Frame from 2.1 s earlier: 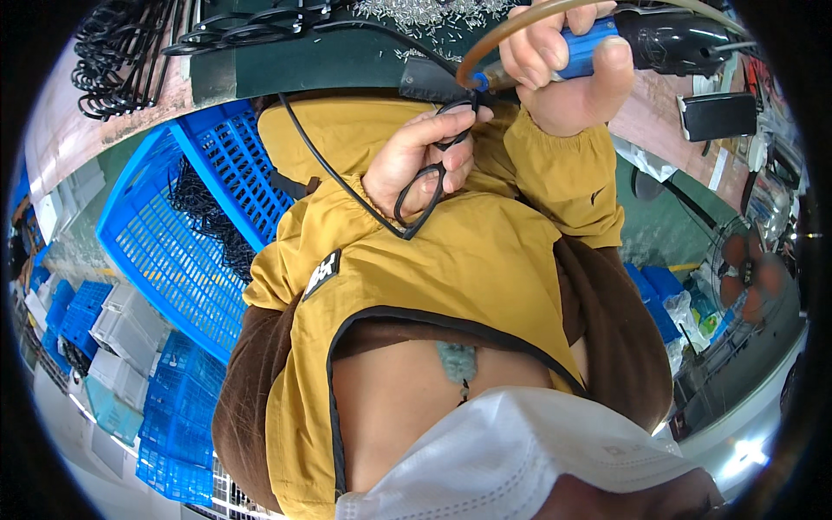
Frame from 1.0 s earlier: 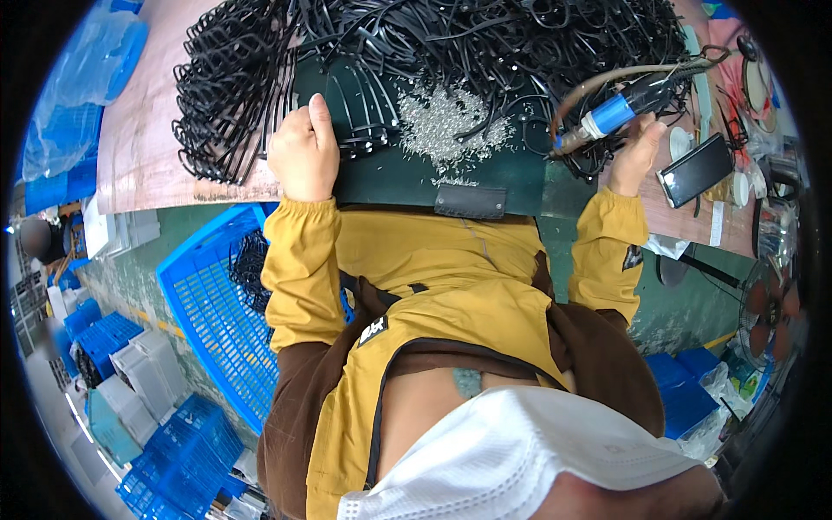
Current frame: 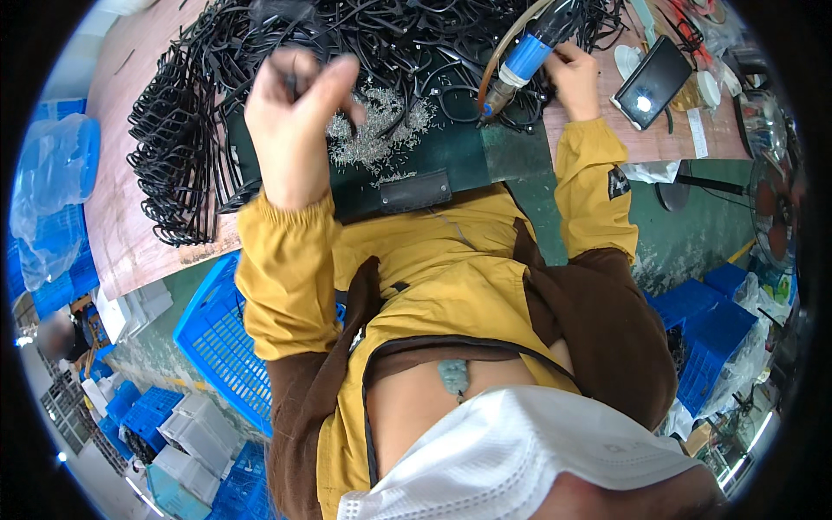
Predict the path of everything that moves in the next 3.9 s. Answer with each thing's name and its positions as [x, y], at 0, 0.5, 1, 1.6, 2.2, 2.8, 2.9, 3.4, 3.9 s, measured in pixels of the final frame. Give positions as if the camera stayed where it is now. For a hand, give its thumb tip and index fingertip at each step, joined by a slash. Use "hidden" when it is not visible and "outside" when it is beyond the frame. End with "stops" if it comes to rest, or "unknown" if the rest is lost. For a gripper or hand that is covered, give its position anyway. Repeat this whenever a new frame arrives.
black eyeglass frame: [318, 94] [358, 190] [418, 243] [415, 243] [370, 218] [380, 232] [388, 234] [401, 242] [381, 234]
black temple arm: hidden [655, 110] [456, 147] [424, 156] [338, 143] [393, 200] [413, 212] [444, 236] [434, 284]
black temple arm: hidden hidden hidden hidden hidden [474, 147] [468, 153] [469, 156] [462, 202]
left hand: [343, 72]/[312, 75] [342, 153]/[385, 159] [418, 207]/[448, 211] [421, 206]/[445, 214] [357, 177]/[385, 179] [395, 220]/[368, 208] [406, 228]/[375, 214] [422, 233]/[390, 227] [397, 218]/[393, 209]
right hand: [547, 55]/[542, 44] [635, 57]/[641, 49] [432, 164]/[426, 156] [415, 176]/[402, 169] [337, 64]/[316, 47] [435, 165]/[431, 167] [437, 171]/[434, 174] [437, 170]/[433, 168] [435, 205]/[420, 197]

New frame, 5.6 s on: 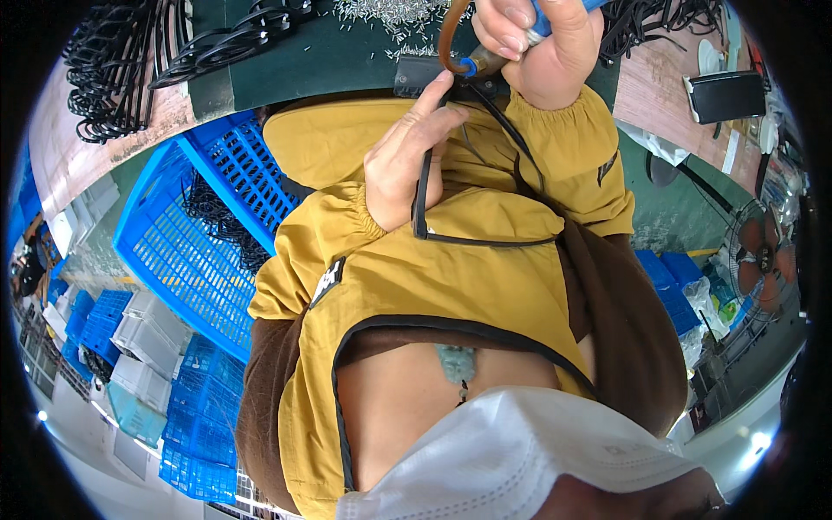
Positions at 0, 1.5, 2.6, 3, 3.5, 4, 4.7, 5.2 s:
blue and black power screwdriver: [546, 18] [617, 2] [641, 8] [651, 7] [647, 10] [639, 4] stops
stack of black eyeglass frames: [234, 43] [234, 43] [234, 43] outside [241, 22] hidden hidden hidden
black eyeglass frame: [426, 162] [381, 142] [262, 95] hidden hidden hidden hidden hidden
left hand: [425, 127]/[453, 109] [367, 98]/[398, 71] [206, 38]/outside outside outside unknown
right hand: outside outside outside outside outside [647, 4]/outside [654, 14]/outside outside

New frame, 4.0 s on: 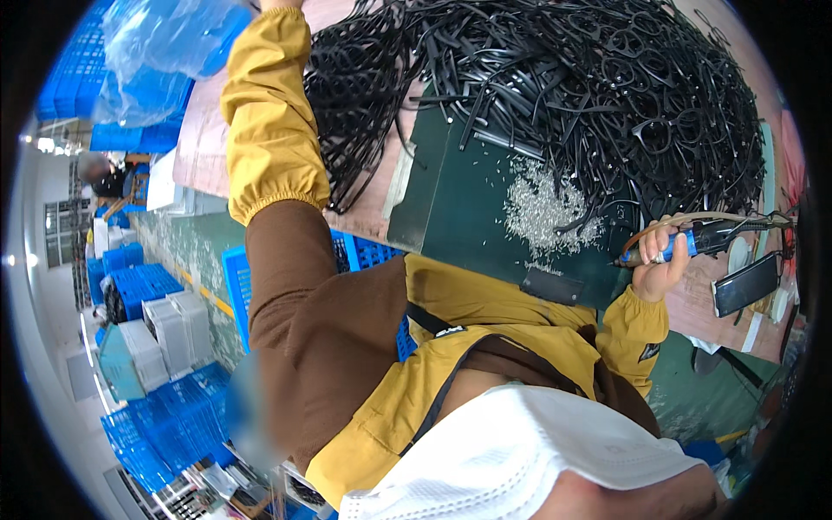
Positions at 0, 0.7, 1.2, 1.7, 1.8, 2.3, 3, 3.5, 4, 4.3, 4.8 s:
left hand: outside outside [348, 19]/[335, 0] [278, 150]/[284, 142] [296, 161]/[298, 151] [634, 95]/[623, 78] [470, 49]/[460, 45] [478, 17]/outside [522, 73]/[490, 48] [526, 76]/[493, 60] [524, 201]/[543, 206]
right hand: [683, 238]/[678, 220] [684, 246]/[673, 232] [678, 217]/[672, 208] [700, 198]/[701, 177] [683, 186]/[696, 168] [680, 197]/[699, 184] [687, 199]/[681, 183] [702, 193]/[709, 178] [702, 196]/[717, 178] [722, 235]/[732, 221] [657, 305]/[658, 300]

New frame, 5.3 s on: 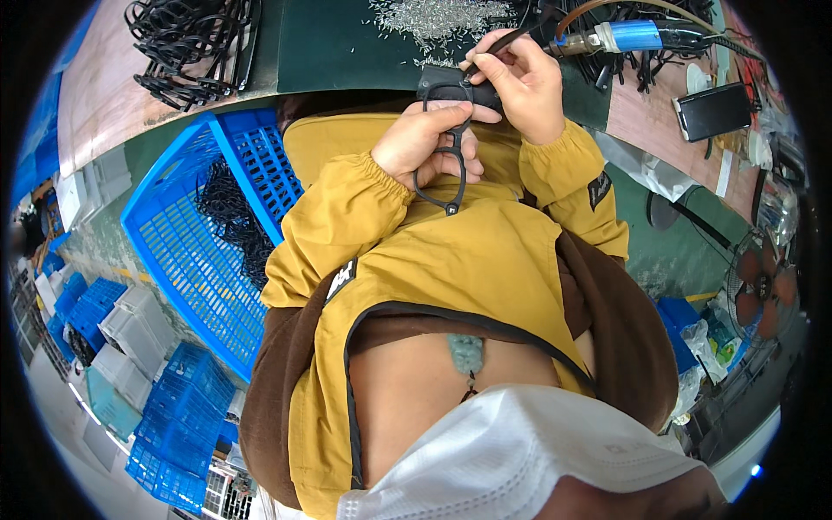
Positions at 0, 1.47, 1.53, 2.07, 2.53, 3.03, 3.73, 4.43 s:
blue and black power screwdriver: [634, 35] [634, 35] [634, 35] [634, 35] [634, 35] [634, 35] [589, 28] [539, 26]
black eyeglass frame: [449, 143] [403, 112] [404, 119] [446, 151] [446, 161] [455, 161] [452, 160] [440, 157]
black temple arm: [501, 45] [388, 94] [387, 103] [439, 158] [473, 165] [482, 169] [478, 171] [463, 168]
black temple arm: hidden [516, 57] [518, 59] [538, 60] [536, 120] [530, 119] [529, 123] [526, 134]
left hand: [468, 100]/[492, 116] [414, 87]/[386, 75] [427, 106]/[391, 87] [461, 137]/[436, 116] [451, 135]/[471, 113] [451, 147]/[474, 124] [459, 144]/[475, 119] [448, 127]/[466, 116]
right hand: [476, 56]/[474, 47] [494, 63]/[497, 54] [491, 64]/[495, 55] [495, 67]/[498, 58] [524, 99]/[500, 85] [653, 59]/[668, 48] outside outside

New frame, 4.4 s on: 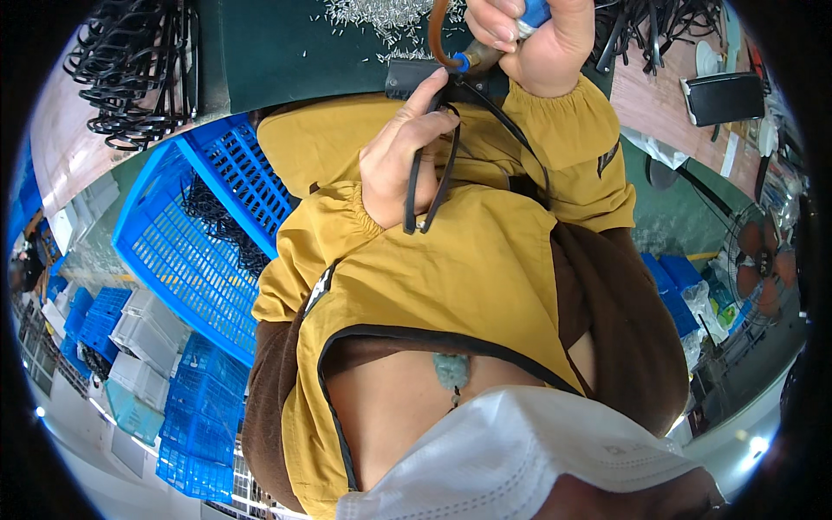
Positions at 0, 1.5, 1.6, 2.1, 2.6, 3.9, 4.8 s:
blue and black power screwdriver: [533, 16] [637, 36] [637, 36] [637, 36] [615, 17] [633, 4] [633, 4]
black eyeglass frame: [421, 156] [436, 157] [440, 160] [433, 161] [433, 151] [240, 126] [204, 70]
black temple arm: [446, 175] [514, 190] [512, 193] [505, 211] [323, 157] hidden hidden
black temple arm: [516, 133] [480, 46] [486, 57] [494, 52] [402, 22] hidden hidden
left hand: [426, 128]/[445, 117] [448, 110]/[468, 116] [449, 113]/[466, 113] [429, 94]/[441, 70] [429, 82]/[455, 60] [144, 90]/[120, 86] [185, 41]/[181, 40]
right hand: outside [450, 53]/[442, 42] [452, 69]/[444, 58] [469, 66]/[465, 50] outside [629, 33]/[658, 28] [264, 65]/[227, 47]

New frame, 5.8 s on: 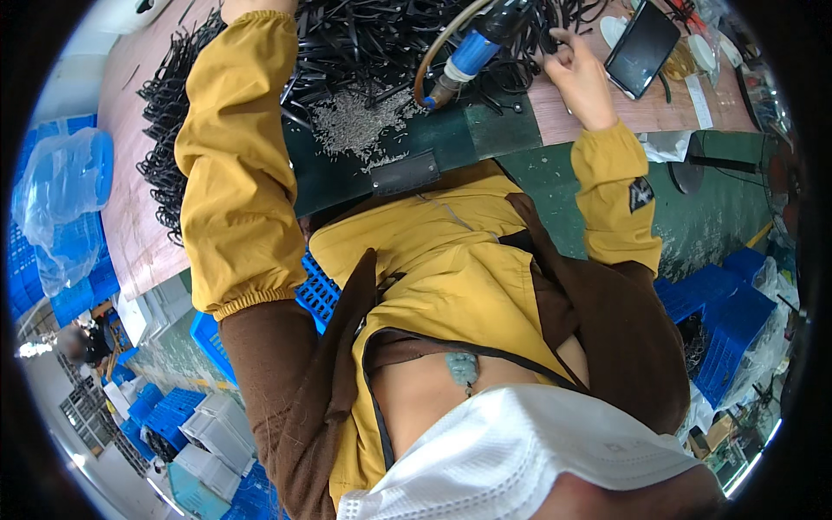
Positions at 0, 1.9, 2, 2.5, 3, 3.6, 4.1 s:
blue and black power screwdriver: [473, 53] [473, 53] [473, 53] [473, 53] [473, 53] [473, 53] [431, 80]
black eyeglass frame: hidden [355, 220] [354, 220] [365, 211] [402, 224] [412, 231] [409, 226]
black temple arm: hidden [307, 156] [303, 155] [361, 160] [447, 218] [463, 268] [460, 265]
black temple arm: hidden hidden hidden [436, 128] [424, 146] [452, 181] [458, 178]
left hand: outside [329, 184]/[354, 187] [327, 184]/[351, 186] [375, 193]/[344, 189] [412, 212]/[393, 209] [404, 210]/[414, 198] [405, 207]/[417, 194]
right hand: [547, 60]/[553, 41] [263, 89]/[266, 72] [258, 85]/[261, 71] [414, 146]/[412, 139] [410, 156]/[406, 150] [532, 33]/[522, 15] [436, 7]/[409, 17]

